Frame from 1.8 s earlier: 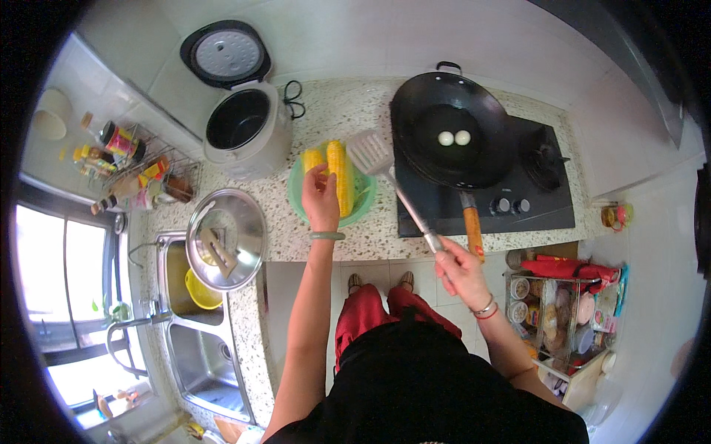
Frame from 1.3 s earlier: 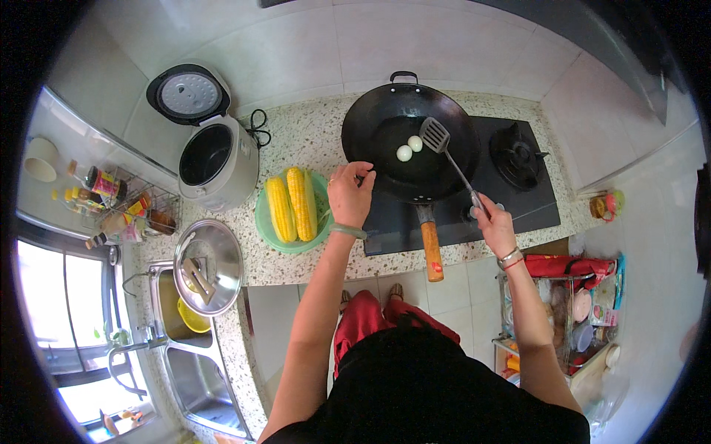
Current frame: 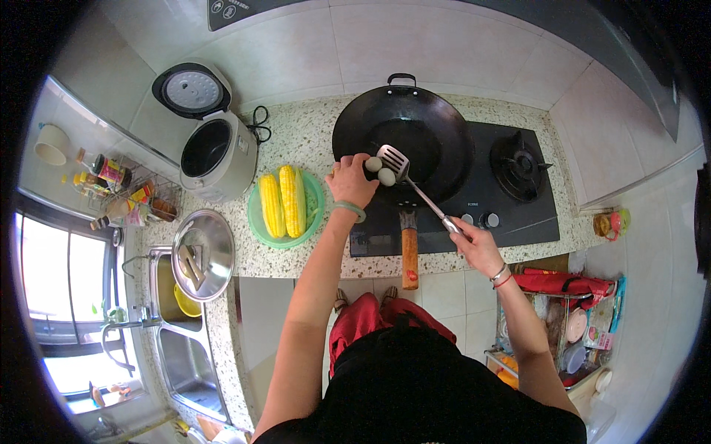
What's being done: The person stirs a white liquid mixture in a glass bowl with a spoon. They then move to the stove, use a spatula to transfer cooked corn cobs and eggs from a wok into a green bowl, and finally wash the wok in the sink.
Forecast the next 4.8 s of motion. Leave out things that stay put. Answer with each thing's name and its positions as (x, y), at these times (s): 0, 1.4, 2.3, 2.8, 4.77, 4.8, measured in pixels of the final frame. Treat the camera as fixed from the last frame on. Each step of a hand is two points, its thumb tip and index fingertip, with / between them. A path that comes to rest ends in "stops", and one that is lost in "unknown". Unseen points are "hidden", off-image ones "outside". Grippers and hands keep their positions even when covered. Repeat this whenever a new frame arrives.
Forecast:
black wok with wooden handle: (402, 144) (402, 144) (402, 144) (402, 144) (358, 148) (349, 151)
slotted metal spatula: (413, 186) (392, 200) (314, 228) (310, 203) (383, 174) (370, 181)
white egg: (373, 164) hidden (283, 236) stops
white egg: (387, 176) (366, 178) (311, 215) stops
left hand: (376, 183)/(366, 156) (367, 183)/(364, 150) (273, 221)/(272, 223) (291, 214)/(290, 205) (396, 276)/(391, 275) (391, 282)/(386, 280)
right hand: (451, 237)/(450, 219) (438, 247)/(430, 235) (360, 286)/(361, 262) (348, 273)/(352, 270) (422, 249)/(426, 249) (417, 252)/(421, 251)

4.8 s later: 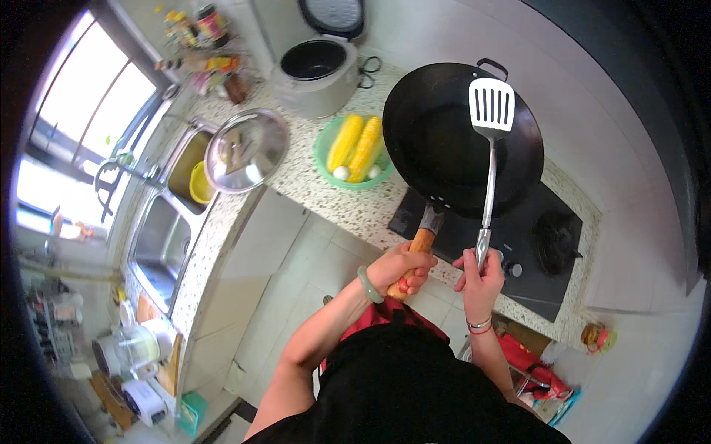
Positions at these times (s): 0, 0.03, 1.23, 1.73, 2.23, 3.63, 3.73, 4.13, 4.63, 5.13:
black wok with wooden handle: (461, 139) (454, 136) (144, 273) (141, 265) (138, 270) (146, 252) (149, 247) (144, 262) (148, 252) (146, 276)
slotted metal spatula: (491, 166) (484, 164) (179, 203) (192, 199) (200, 204) (168, 212) stops
left hand: (433, 262)/(427, 259) (427, 264)/(422, 260) (203, 336)/(205, 337) (191, 321)/(193, 321) (178, 314)/(181, 315) (173, 309)/(175, 309) (174, 308)/(177, 309) (179, 309)/(181, 309) (186, 297)/(189, 297) (194, 304)/(195, 305)
right hand: (467, 252)/(468, 255) (462, 252)/(464, 253) (213, 241)/(218, 238) (211, 216)/(215, 215) (214, 212)/(220, 209) (170, 182)/(171, 185) stops

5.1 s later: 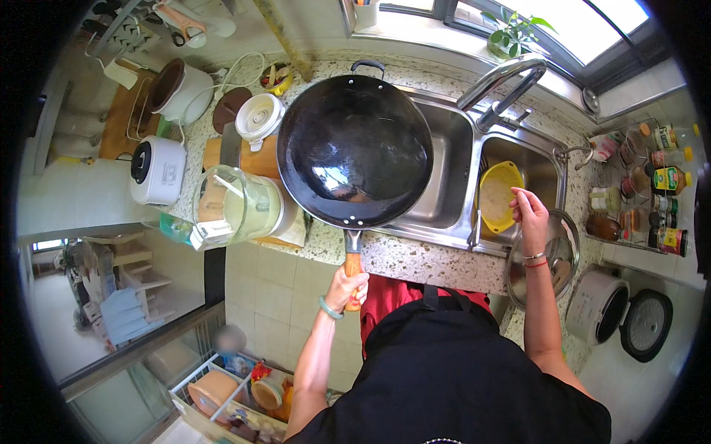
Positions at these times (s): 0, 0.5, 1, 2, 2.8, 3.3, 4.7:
black wok with wooden handle: (354, 152) (354, 154) (365, 154) (398, 161) (400, 160) (398, 161) (396, 156)
dark steel wool scrubber: hidden hidden hidden hidden outside hidden (370, 110)
left hand: (367, 275)/(364, 270) (364, 281)/(357, 276) (366, 283)/(356, 278) (382, 279)/(382, 276) (383, 274)/(381, 272) (383, 275)/(381, 276) (383, 277)/(375, 275)
right hand: (520, 193)/(513, 189) (488, 177)/(479, 178) (482, 138)/(467, 145) (523, 112)/(519, 126) outside outside (378, 121)/(373, 106)

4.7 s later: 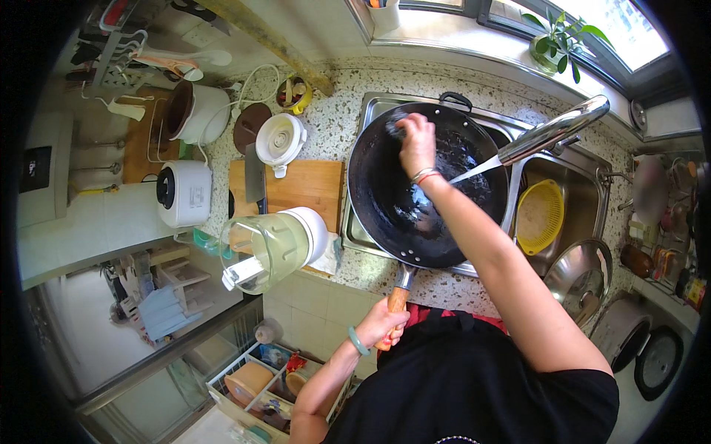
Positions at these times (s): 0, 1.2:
black wok with wooden handle: (428, 185) (409, 177)
dark steel wool scrubber: (398, 125) (414, 156)
right hand: (408, 139)/(400, 124) (418, 178)/(411, 159)

